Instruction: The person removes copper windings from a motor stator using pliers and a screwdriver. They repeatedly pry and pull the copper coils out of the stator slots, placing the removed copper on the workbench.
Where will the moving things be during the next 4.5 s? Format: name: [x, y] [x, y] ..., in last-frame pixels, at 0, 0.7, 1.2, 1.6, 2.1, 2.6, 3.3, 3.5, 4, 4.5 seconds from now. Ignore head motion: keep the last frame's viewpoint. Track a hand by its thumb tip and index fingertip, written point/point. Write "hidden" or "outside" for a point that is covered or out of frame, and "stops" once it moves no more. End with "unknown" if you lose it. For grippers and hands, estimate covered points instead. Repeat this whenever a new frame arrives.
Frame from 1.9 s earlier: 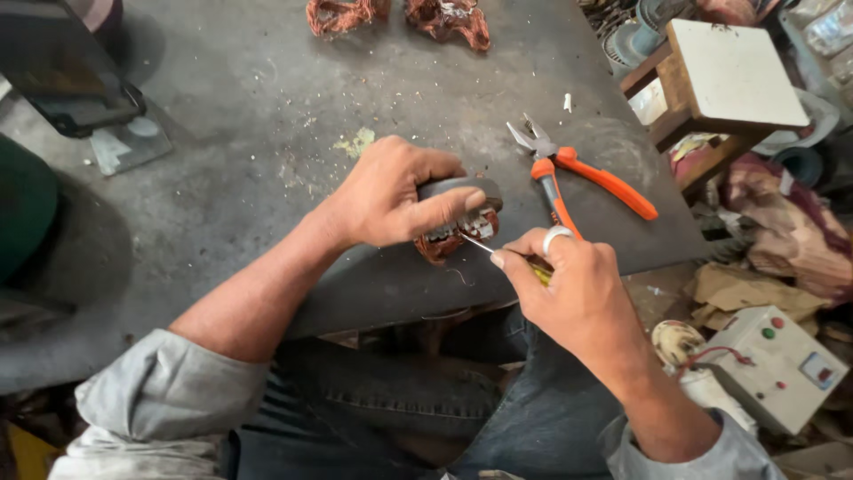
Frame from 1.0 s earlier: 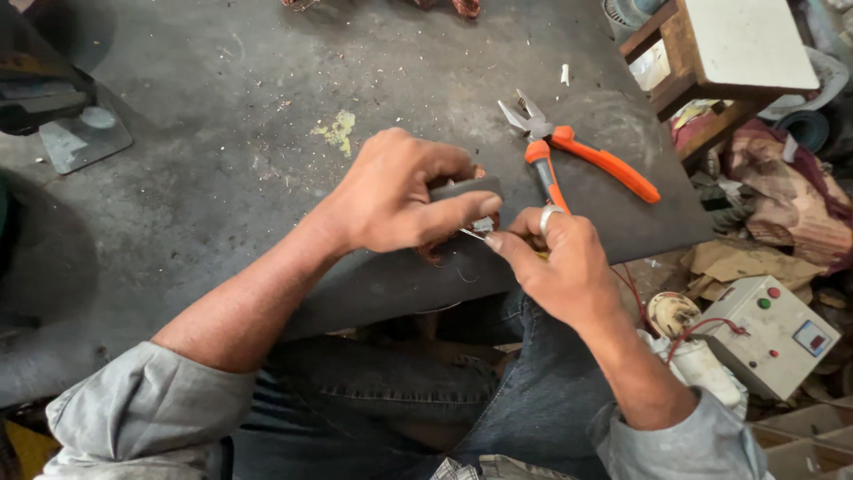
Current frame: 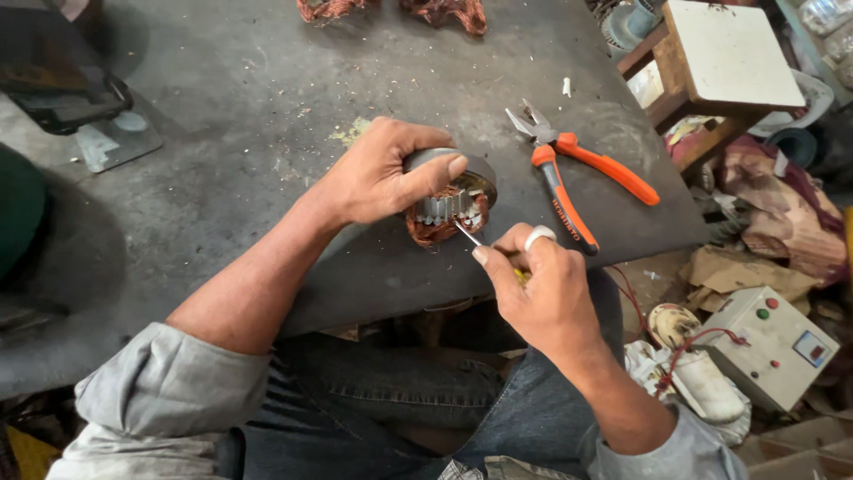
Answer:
motor stator with copper windings: [449, 195] [428, 167] [447, 192] [448, 191] [441, 179] [472, 203] [468, 193] [479, 192] [451, 169] [450, 175]
yellow-handled screwdriver: [493, 257] [495, 227] [490, 250] [498, 249] [466, 230] [452, 272] [458, 234] [488, 222] [567, 189] [526, 238]
left hand: [460, 165]/[445, 173] [433, 100]/[431, 151] [465, 165]/[443, 169] [471, 170]/[446, 171] [453, 132]/[451, 146] [504, 204]/[469, 184] [486, 180]/[466, 172] [503, 198]/[478, 175] [450, 130]/[443, 144] [459, 149]/[445, 167]
right hand: [484, 251]/[501, 258] [480, 221]/[493, 222] [478, 248]/[499, 254] [479, 246]/[502, 246] [458, 240]/[464, 233] [438, 244]/[460, 231] [442, 241]/[452, 244] [438, 227]/[456, 217] [563, 202]/[568, 181] [514, 243]/[527, 230]

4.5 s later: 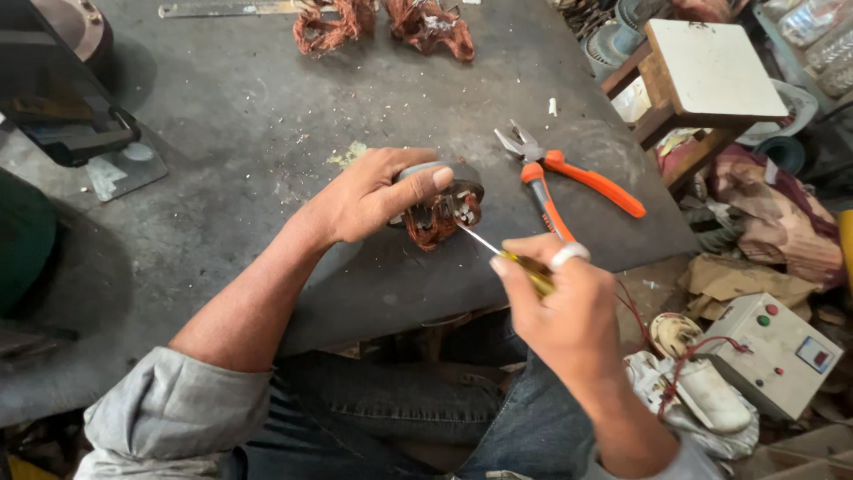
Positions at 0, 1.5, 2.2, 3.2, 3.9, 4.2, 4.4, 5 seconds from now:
motor stator with copper windings: [437, 200] [441, 207] [445, 208] [453, 210] [453, 211] [453, 210] [447, 219] [430, 193]
yellow-handled screwdriver: [510, 259] [513, 195] [483, 177] stops
orange-handled pliers: [548, 171] [548, 171] [586, 306] [484, 273] [483, 280] [482, 271] [456, 274] [590, 272]
left hand: [443, 175]/[432, 192] [449, 187]/[444, 187] [457, 186]/[448, 174] [469, 182]/[452, 193] [461, 192]/[440, 203] [463, 189]/[444, 204] [452, 182]/[446, 199] [420, 155]/[412, 178]
right hand: [501, 263]/[513, 250] [516, 206]/[528, 174] [631, 355]/[599, 317] [516, 339]/[503, 321] [505, 366]/[482, 325] [502, 344]/[494, 326] [476, 348]/[477, 314] [614, 365]/[603, 319]

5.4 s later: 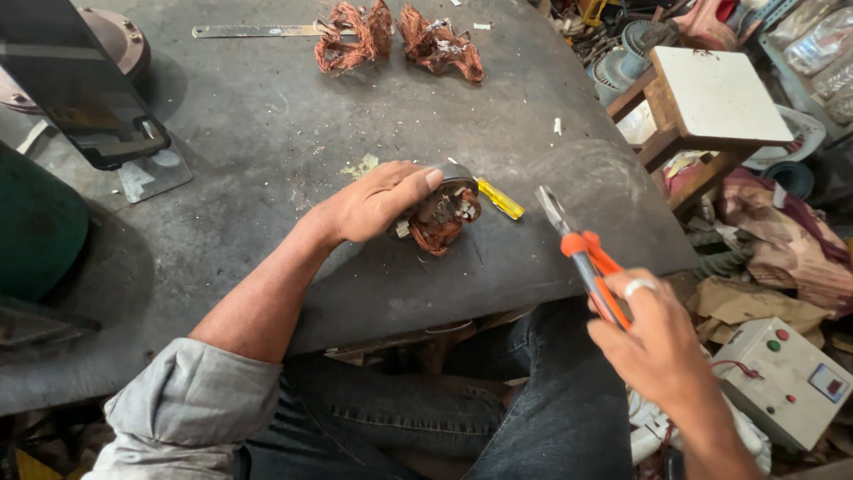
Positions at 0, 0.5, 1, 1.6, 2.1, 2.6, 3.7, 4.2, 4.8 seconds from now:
orange-handled pliers: [584, 252] [551, 193] stops
left hand: [438, 177]/[427, 210] [433, 178]/[426, 193] [436, 199]/[434, 209] [432, 179]/[441, 177] [429, 175]/[422, 194] [435, 184]/[413, 199] [434, 192]/[418, 224] [436, 196]/[428, 213] [443, 192]/[435, 189]
right hand: [604, 325]/[609, 296] [496, 267]/[506, 235] [426, 297]/[442, 242] [422, 305]/[428, 240] [468, 292]/[467, 260] [466, 294]/[461, 280] [459, 296]/[465, 236] [435, 284]/[445, 217] [430, 259]/[429, 245]

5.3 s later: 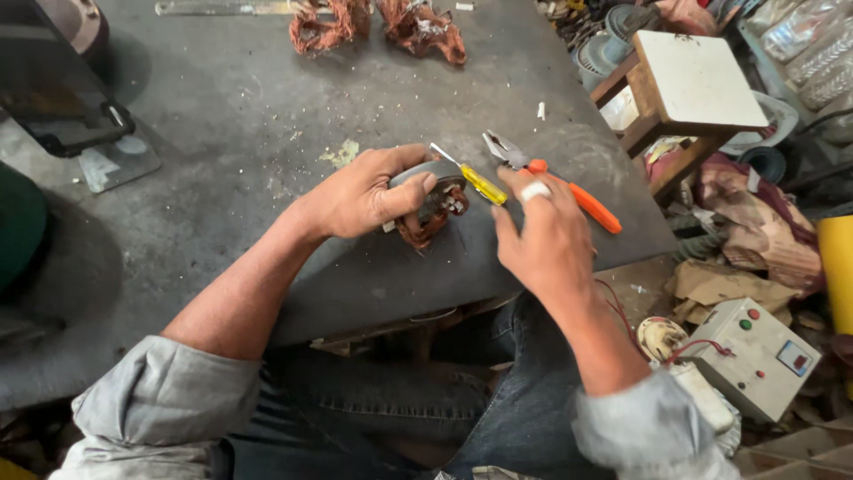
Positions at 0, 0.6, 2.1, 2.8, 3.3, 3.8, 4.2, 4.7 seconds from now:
motor stator with copper windings: [426, 200] [427, 200] [422, 192] [428, 198] [417, 189] [416, 186] [418, 192] [429, 199]
yellow-handled screwdriver: [471, 175] [514, 268] [472, 238] [443, 244] [498, 263] [472, 162] stops
orange-handled pliers: [536, 173] [536, 173] [536, 173] [536, 173] [536, 173] [536, 173] [528, 300] [478, 273]
left hand: [430, 186]/[446, 169] [434, 187]/[432, 185] [420, 172]/[428, 170] [432, 188]/[442, 172] [412, 163]/[426, 160] [412, 147]/[403, 160] [425, 160]/[412, 167] [439, 182]/[423, 178]
right hand: [497, 209]/[506, 169] [505, 272]/[506, 252] [470, 224]/[469, 230] [435, 248]/[436, 241] [487, 283]/[478, 274] [543, 217]/[566, 201] [583, 343]/[551, 316] [539, 320]/[499, 291]

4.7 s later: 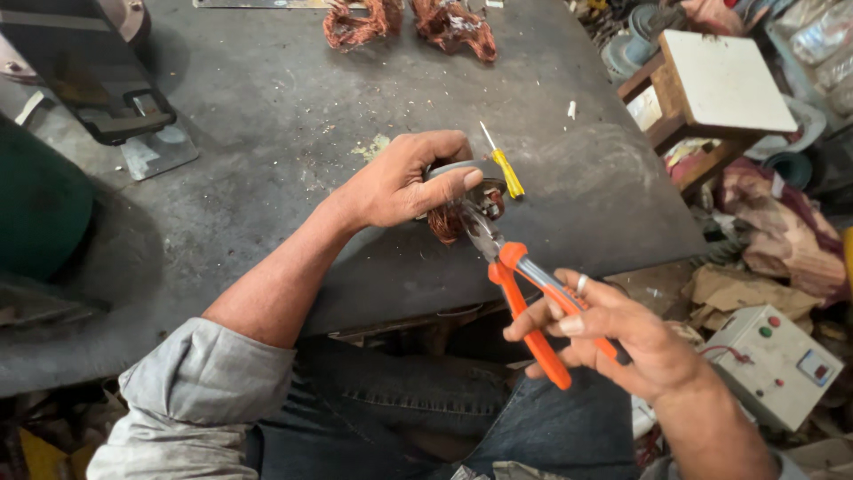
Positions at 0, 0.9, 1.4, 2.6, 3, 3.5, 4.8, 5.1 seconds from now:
motor stator with copper windings: [462, 196] [464, 196] [462, 195] [461, 194] [456, 177] [459, 195] [450, 199] [449, 199]
orange-handled pliers: [513, 271] [502, 266] [496, 264] [483, 259] [585, 274] [600, 188] stops
left hand: [475, 179]/[457, 175] [472, 174]/[454, 181] [472, 172]/[453, 183] [464, 164]/[458, 173] [450, 132]/[444, 165] [464, 159]/[440, 181] [451, 211]/[463, 192] [451, 208]/[453, 199]
right hand: [571, 319]/[528, 289] [519, 337]/[507, 312] [505, 340]/[493, 302] [498, 329]/[497, 293] [626, 346]/[608, 301] [502, 245]/[513, 212] [426, 249]/[446, 221] [428, 251]/[443, 228]

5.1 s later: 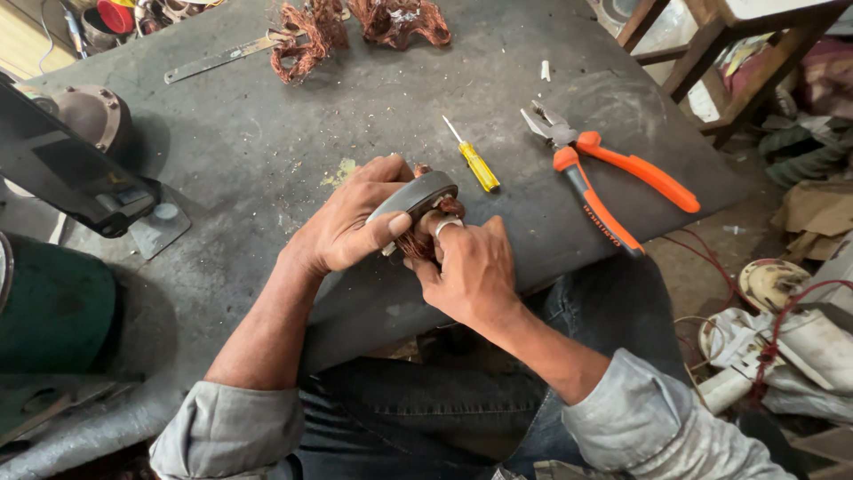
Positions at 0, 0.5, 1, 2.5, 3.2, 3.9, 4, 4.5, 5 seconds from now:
motor stator with copper windings: [416, 209] [418, 206] [409, 187] [422, 196] [409, 192] [425, 213] [425, 212] [421, 205] [396, 198]
yellow-handled screwdriver: [471, 153] [471, 153] [471, 153] [471, 153] [476, 173] [495, 258] [492, 254] [489, 239] [480, 236]
left hand: [402, 227]/[421, 208] [405, 219]/[432, 192] [402, 174]/[410, 183] [421, 205]/[421, 191] [404, 189]/[414, 172] [434, 230]/[427, 193] [433, 228]/[428, 193] [420, 194]/[401, 201] [375, 167]/[398, 179]
right hand: [414, 263]/[423, 238] [411, 258]/[426, 226] [421, 231]/[425, 203] [409, 243]/[421, 206] [503, 185]/[488, 171] [495, 270]/[492, 247] [487, 262]/[483, 239] [477, 246]/[473, 231] [473, 245]/[475, 232]

